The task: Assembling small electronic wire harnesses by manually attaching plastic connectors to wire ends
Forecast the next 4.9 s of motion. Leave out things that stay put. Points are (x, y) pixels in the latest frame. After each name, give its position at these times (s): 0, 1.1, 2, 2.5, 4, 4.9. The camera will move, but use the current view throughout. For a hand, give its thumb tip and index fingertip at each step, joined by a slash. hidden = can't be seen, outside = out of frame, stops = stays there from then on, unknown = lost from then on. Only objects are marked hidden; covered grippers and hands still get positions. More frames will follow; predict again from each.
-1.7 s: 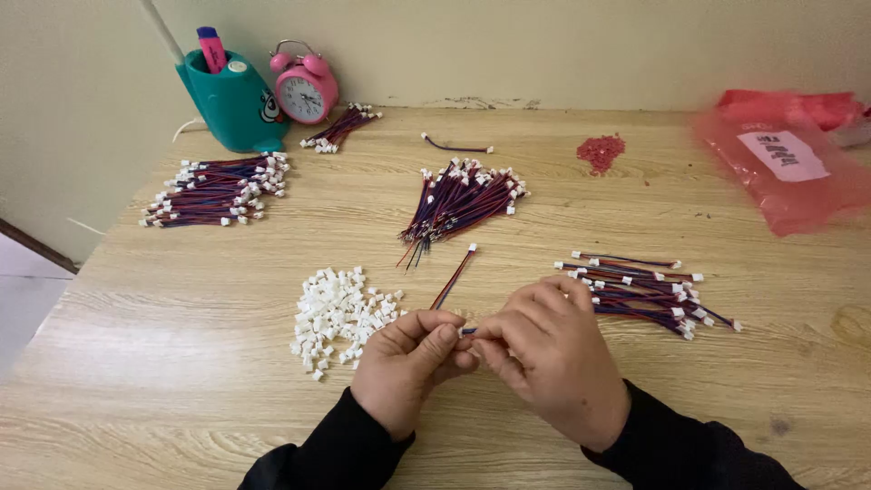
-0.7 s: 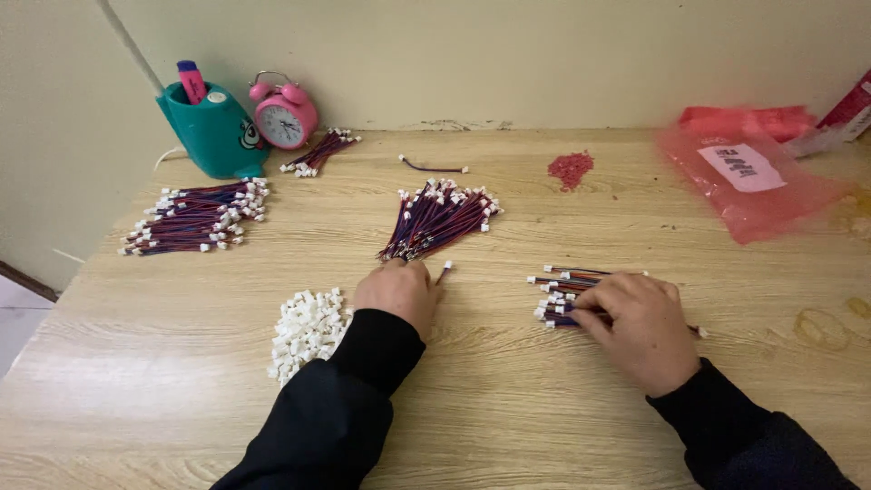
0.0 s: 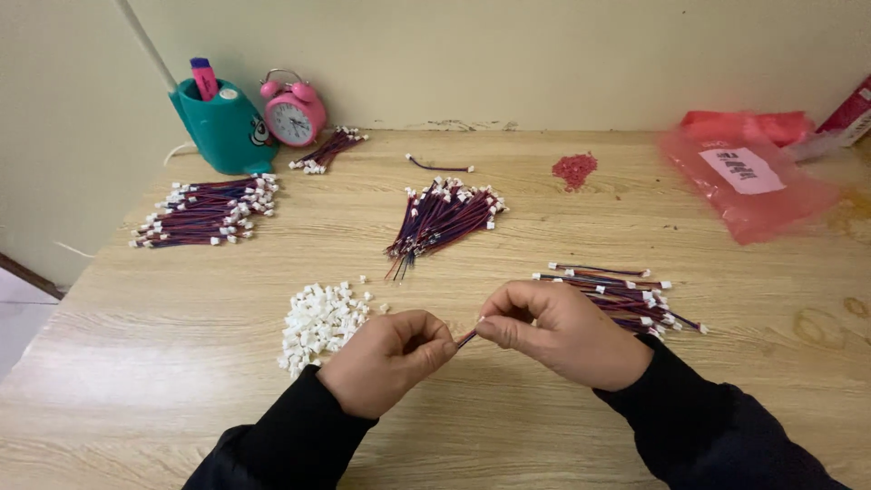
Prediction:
red and blue wire harness: (464, 340) (430, 344) (431, 342) (428, 349) (456, 345) (466, 362)
small white plastic connector: hidden hidden hidden hidden (394, 305) (444, 351)
left hand: (454, 345)/(445, 358) (425, 352)/(428, 360) (412, 348)/(413, 361) (414, 355)/(418, 364) (397, 312)/(394, 303) (433, 353)/(445, 342)
right hand: (477, 329)/(482, 332) (430, 352)/(444, 352) (442, 339)/(442, 341) (436, 348)/(440, 360) (451, 339)/(461, 353) (465, 354)/(477, 362)

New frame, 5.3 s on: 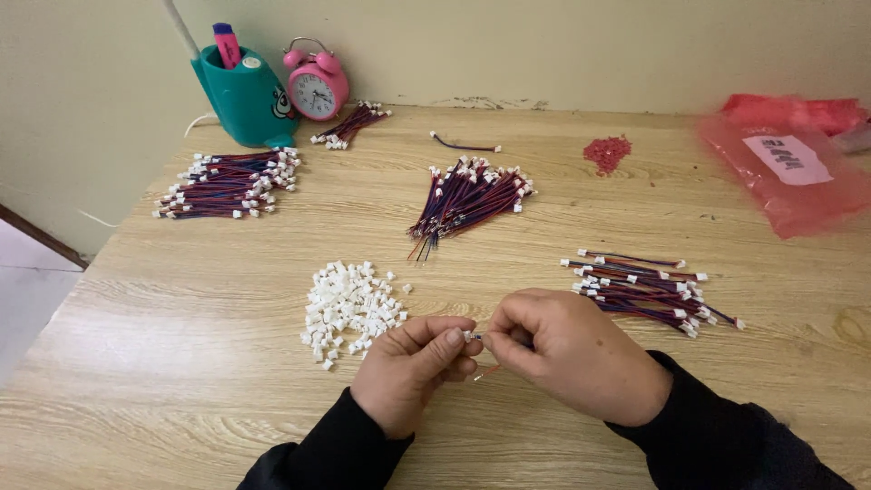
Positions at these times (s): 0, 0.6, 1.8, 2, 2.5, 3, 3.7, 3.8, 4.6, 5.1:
red and blue wire harness: (495, 344) (499, 342) (480, 326) (480, 324) (478, 328) (503, 324) (553, 342) (569, 313) hidden hidden
red and blue wire harness: hidden hidden hidden hidden hidden hidden hidden hidden (490, 210) (500, 247)
small white plastic connector: (468, 335) (471, 338) (461, 327) (460, 326) (462, 328) (478, 327) (537, 340) (556, 312) hidden hidden
left hand: (457, 337)/(468, 326) (463, 339)/(472, 334) (454, 329)/(451, 312) (452, 329)/(451, 310) (455, 331)/(452, 312) (470, 328)/(465, 311) (526, 349)/(523, 327) (527, 354)/(525, 324) (510, 337)/(517, 309) (504, 269)/(488, 228)
right hand: (491, 338)/(503, 347) (478, 339)/(490, 349) (494, 331)/(503, 338) (493, 331)/(502, 334) (489, 332)/(498, 339) (513, 328)/(510, 327) (546, 343)/(561, 351) (558, 317)/(570, 321) (522, 207)/(522, 200) (530, 249)/(524, 238)

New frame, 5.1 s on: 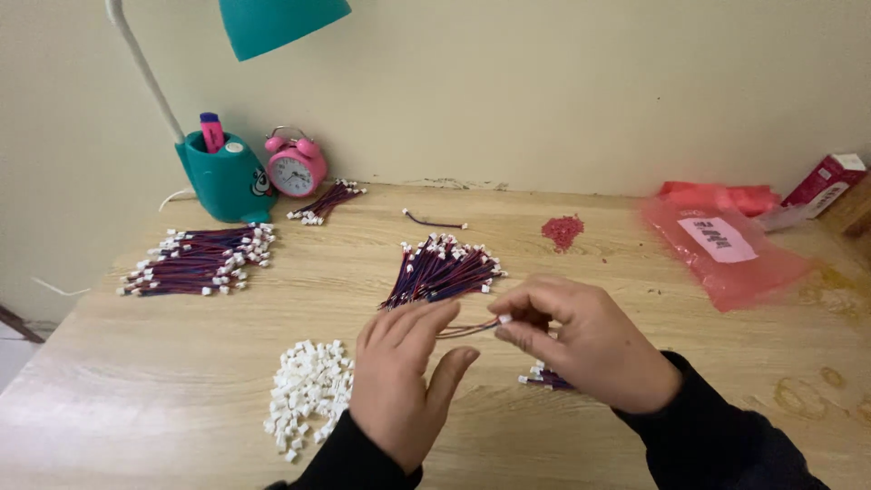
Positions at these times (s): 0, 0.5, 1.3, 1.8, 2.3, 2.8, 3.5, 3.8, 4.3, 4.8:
red and blue wire harness: (470, 328) (496, 363) (484, 375) (476, 379) (466, 393) (465, 396) (452, 431) (456, 424) (466, 419) (467, 422)
small white plastic connector: hidden hidden hidden hidden hidden hidden hidden hidden (435, 397) (444, 417)
left hand: (474, 349)/(459, 310) (442, 376)/(443, 390) (437, 394)/(437, 405) (420, 380)/(428, 371) (445, 398)/(446, 399) (439, 405)/(442, 406) (376, 371)/(372, 361) (392, 365)/(378, 373) (430, 401)/(431, 389) (435, 425)/(442, 402)
right hand: (497, 331)/(491, 320) (554, 362)/(547, 349) (522, 366)/(533, 358) (479, 382)/(492, 397) (470, 397)/(483, 413) (468, 394)/(466, 382) (449, 432)/(460, 443) (456, 422)/(466, 433) (468, 420)/(477, 431) (467, 424)/(484, 435)

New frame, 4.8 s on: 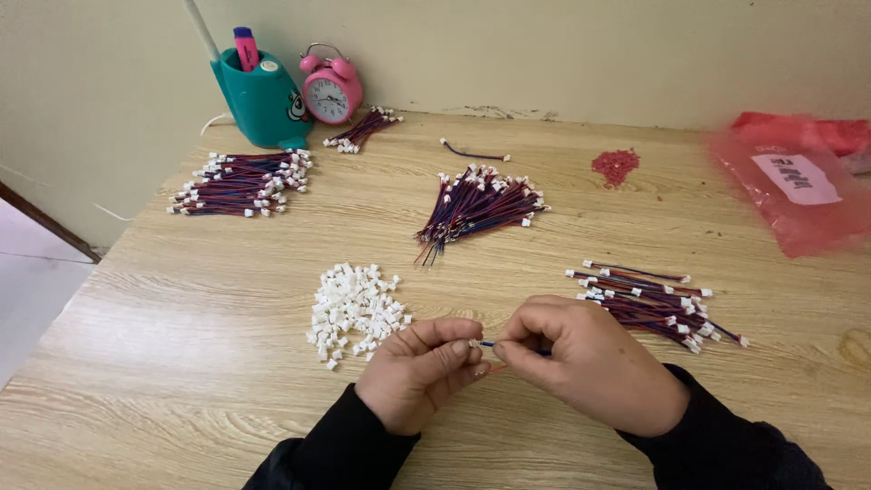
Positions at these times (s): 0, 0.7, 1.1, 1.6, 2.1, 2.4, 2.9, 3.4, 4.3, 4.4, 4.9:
red and blue wire harness: (497, 348) (499, 347) (500, 350) (503, 356) (495, 348) (500, 349) (498, 348) (506, 343) (617, 347) stops
small white plastic connector: (474, 343) (475, 344) (477, 348) (483, 353) (473, 345) (478, 348) (476, 347) (488, 340) (598, 348) stops
left hand: (464, 350)/(472, 329) (466, 349)/(468, 326) (469, 351)/(468, 330) (475, 352)/(471, 336) (467, 348)/(465, 327) (470, 350)/(468, 328) (471, 349)/(469, 327) (487, 341)/(476, 321) (510, 346)/(509, 334) (511, 350)/(511, 340) (515, 351)/(515, 340)
right hand: (498, 348)/(515, 360) (504, 349)/(513, 361) (505, 353)/(517, 358) (499, 357)/(503, 367) (496, 368)/(505, 371) (510, 354)/(518, 360) (510, 349)/(519, 354) (510, 346)/(521, 346) (571, 274)/(576, 269) (536, 242)/(540, 237) (516, 230)/(527, 213)

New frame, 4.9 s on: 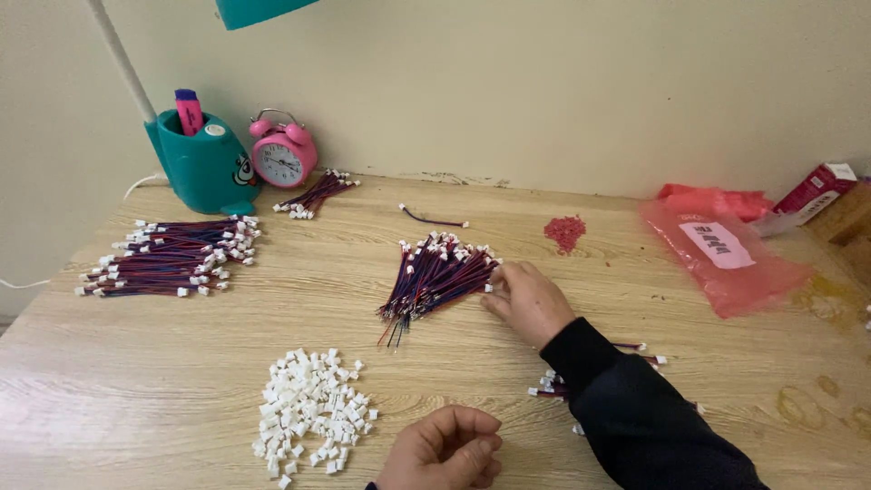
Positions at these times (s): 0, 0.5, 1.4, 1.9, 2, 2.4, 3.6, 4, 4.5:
red and blue wire harness: (460, 293) (469, 322) (500, 436) (506, 416) (499, 411) (465, 423) (465, 470) (467, 467) (478, 458)
left hand: (495, 442)/(494, 428) (466, 428)/(470, 412) (523, 441)/(519, 409) (437, 429)/(436, 439) (441, 425)/(442, 439) (446, 432)/(444, 417) (445, 476)/(451, 486) (357, 367)/(350, 358) (377, 367)/(370, 366)
right hand: (484, 301)/(494, 284) (503, 332)/(506, 320) (536, 442)/(522, 414) (574, 419)/(565, 393) (539, 452)/(537, 389) (474, 435)/(491, 444) (468, 475)/(475, 478) (461, 462)/(475, 475) (472, 453)/(486, 466)

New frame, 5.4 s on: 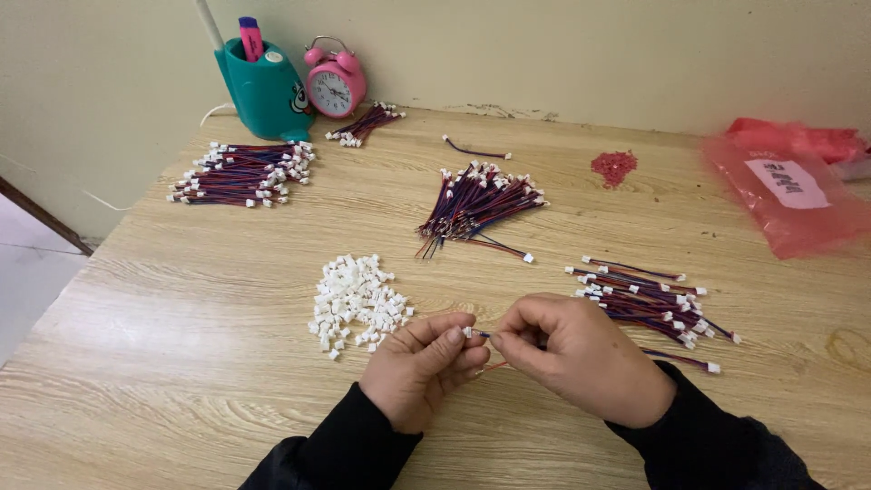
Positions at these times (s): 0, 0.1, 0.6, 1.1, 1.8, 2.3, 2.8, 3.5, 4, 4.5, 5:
small white plastic connector: (468, 332) (469, 334) (470, 336) (472, 338) (474, 340) (471, 340) (476, 342) (477, 342) (483, 346) stops
left hand: (459, 336)/(467, 320) (460, 338)/(468, 322) (462, 342)/(469, 323) (463, 342)/(470, 327) (464, 344)/(471, 330) (461, 346)/(470, 330) (466, 347)/(473, 332) (466, 348)/(474, 333) (474, 351)/(479, 338) (480, 349)/(488, 345) (482, 345)/(490, 344)
right hand: (495, 341)/(505, 353) (493, 340)/(509, 354) (499, 341)/(509, 355) (506, 344)/(514, 355) (508, 346)/(513, 356) (505, 350)/(515, 357) (513, 352)/(520, 358) (509, 351)/(520, 358) (502, 346)/(507, 357) (502, 351)/(516, 363) (496, 347)/(502, 361)

